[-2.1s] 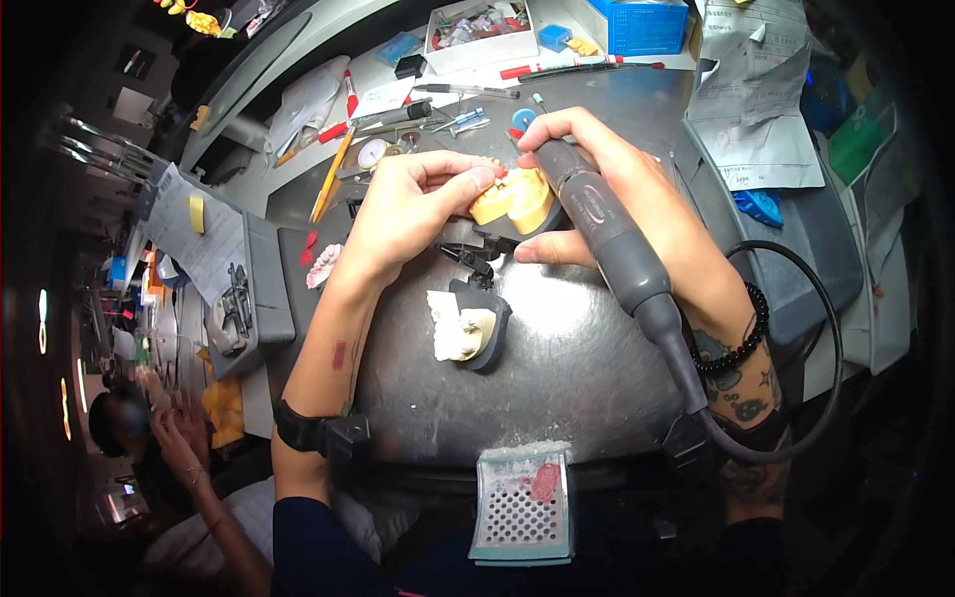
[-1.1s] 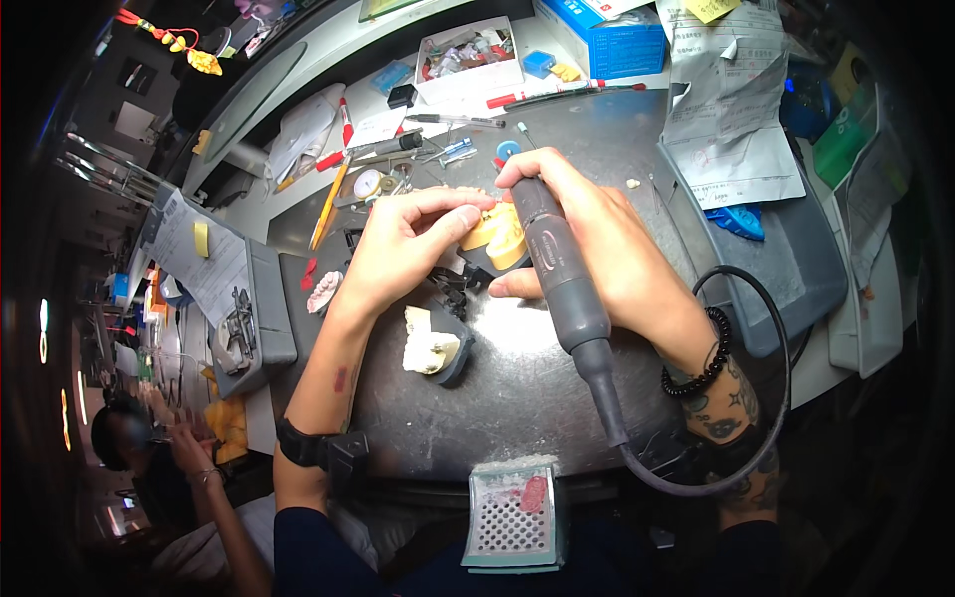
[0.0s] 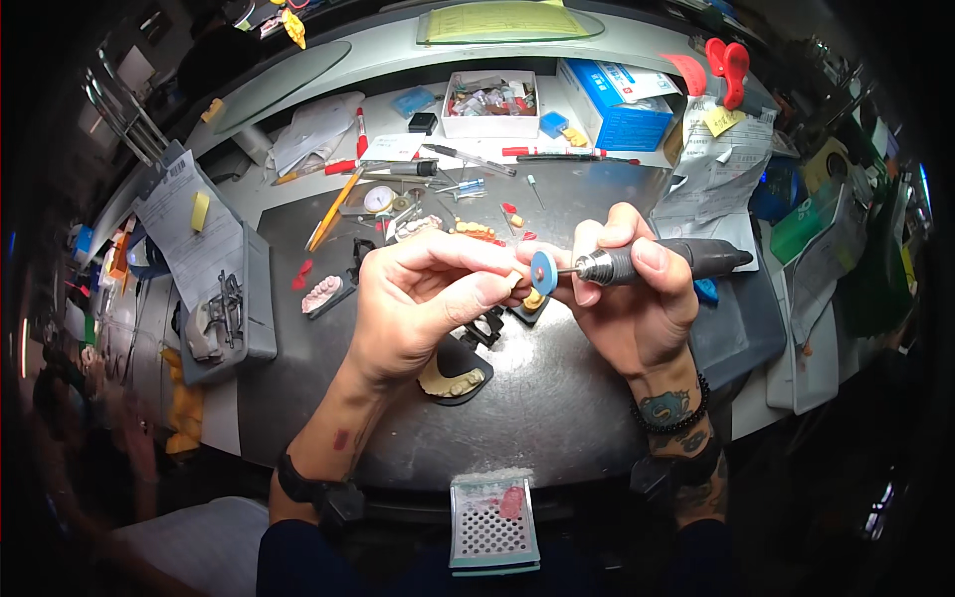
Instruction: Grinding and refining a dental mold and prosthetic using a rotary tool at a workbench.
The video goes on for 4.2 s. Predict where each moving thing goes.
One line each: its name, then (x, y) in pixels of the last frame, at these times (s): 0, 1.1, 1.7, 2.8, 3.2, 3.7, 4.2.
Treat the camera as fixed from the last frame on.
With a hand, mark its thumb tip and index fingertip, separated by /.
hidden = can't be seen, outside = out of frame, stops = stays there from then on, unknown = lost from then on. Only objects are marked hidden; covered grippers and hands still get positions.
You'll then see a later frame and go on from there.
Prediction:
gray rotary handpiece with blue disc: (657, 261) (642, 270) (645, 270) (645, 276) (580, 302) (568, 300) (571, 298)
yellow and cream dental casts on black articulator: (525, 301) (525, 301) (525, 301) (525, 301) (546, 280) (537, 273) (533, 272)
small ivory dental crown: (513, 279) (517, 293) (521, 297) (481, 238) (501, 244) stops
left hand: (495, 285)/(504, 260) (500, 306)/(506, 274) (502, 313)/(504, 286) (474, 246)/(477, 232) (495, 246)/(494, 237) stops
right hand: (648, 248)/(610, 240) (629, 260)/(603, 254) (639, 254)/(608, 254) (559, 229)/(561, 203) (520, 297)/(547, 230) (511, 284)/(545, 225) (505, 289)/(547, 229)

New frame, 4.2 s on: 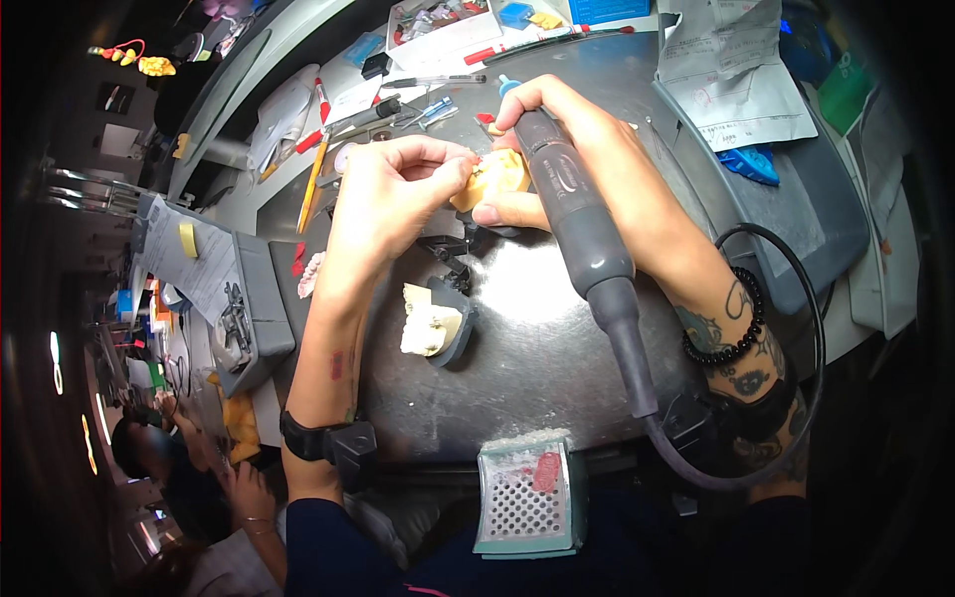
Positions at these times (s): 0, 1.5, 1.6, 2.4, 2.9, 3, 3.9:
gray rotary handpiece with blue disc: (575, 206) (570, 220) (568, 221) (642, 171) (623, 187) (625, 188) (622, 203)
yellow and cream dental casts on black articulator: (492, 185) (495, 188) (495, 188) (405, 191) (387, 218) (389, 214) (419, 227)
small ivory dental crown: (477, 164) hidden hidden (428, 228) (435, 247) (432, 241) (432, 224)
left hand: (469, 164)/(469, 158) (483, 196)/(475, 169) (484, 197)/(476, 169) (468, 245)/(392, 134) (453, 257)/(380, 167) (455, 256)/(382, 167) (445, 255)/(427, 185)
right hand: (482, 215)/(518, 127) (486, 220)/(514, 139) (487, 222)/(513, 140) (488, 203)/(505, 82) (495, 241)/(511, 96) (501, 246)/(513, 102) (453, 198)/(486, 121)

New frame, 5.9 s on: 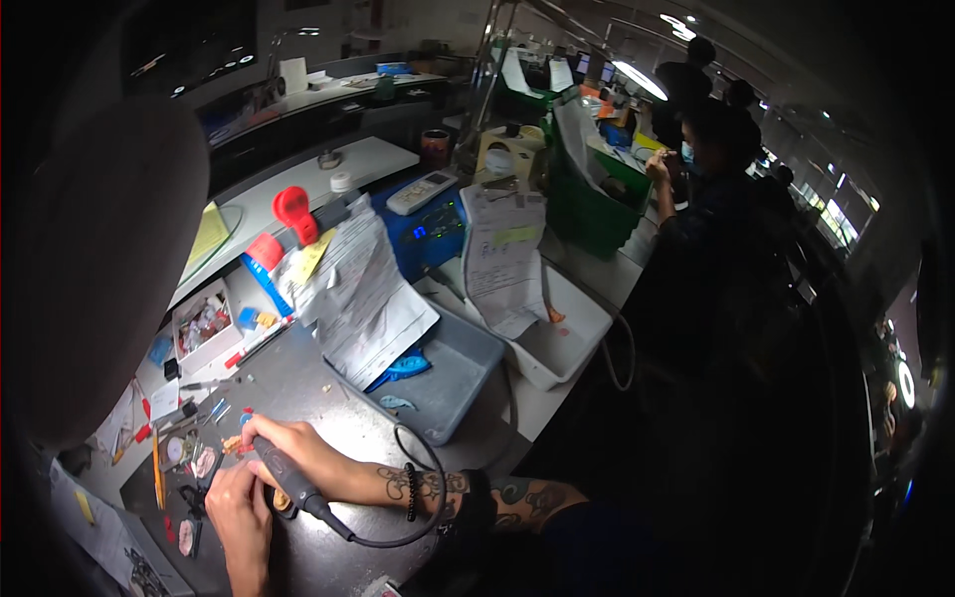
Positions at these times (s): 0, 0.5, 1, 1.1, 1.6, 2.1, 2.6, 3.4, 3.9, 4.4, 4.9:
gray rotary handpiece with blue disc: (286, 473) (280, 470) (304, 424) (297, 432) (292, 444) (288, 449) (280, 472) (283, 513) (283, 515) (284, 517) (296, 455)
yellow and cream dental casts on black articulator: (281, 500) (264, 503) (241, 522) stops
left hand: (259, 477)/(257, 470) (224, 486)/(220, 471) (219, 500)/(217, 477) (230, 502)/(224, 482) (247, 509)/(229, 492) (247, 508)/(233, 507) (224, 499)/(216, 485) (214, 494)/(210, 487) (213, 495)/(210, 485) (214, 497)/(213, 490) (217, 501)/(220, 479)
right hand: (257, 467)/(252, 442) (235, 464)/(229, 441) (285, 420)/(256, 403) (290, 422)/(257, 419) (293, 434)/(268, 441) (290, 436)/(266, 444) (263, 482)/(249, 433) (271, 528)/(241, 489) (273, 534)/(242, 492) (271, 535)/(245, 493) (286, 455)/(266, 431)

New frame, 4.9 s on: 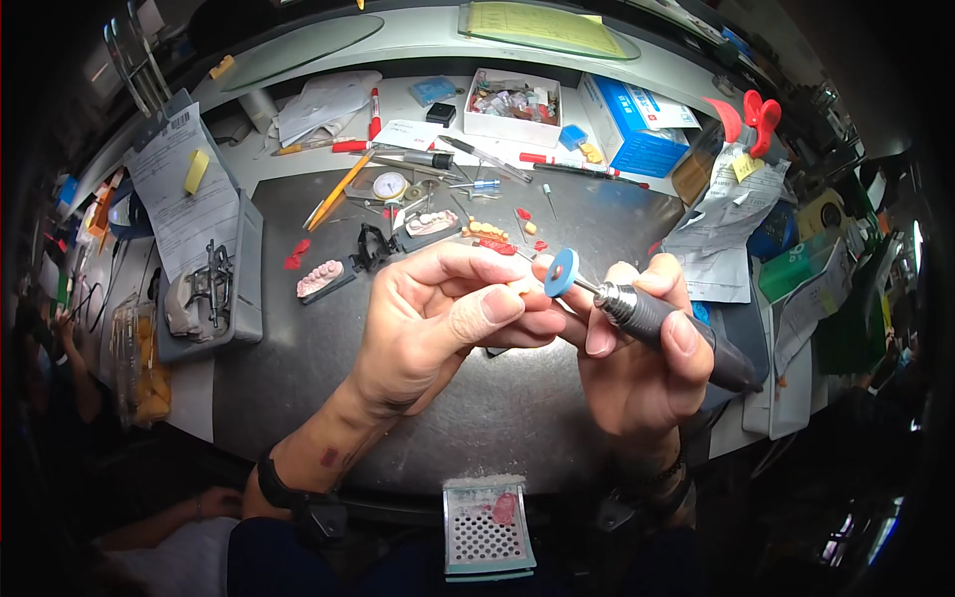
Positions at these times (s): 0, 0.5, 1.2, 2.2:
gray rotary handpiece with blue disc: (671, 331) (655, 318) (649, 318) (645, 315)
left hand: (494, 294)/(516, 271) (497, 301)/(525, 276) (510, 322)/(523, 295) (472, 243)/(479, 234)
right hand: (672, 326)/(637, 273) (668, 303)/(627, 287) (660, 298)/(620, 288) (575, 243)/(577, 226)

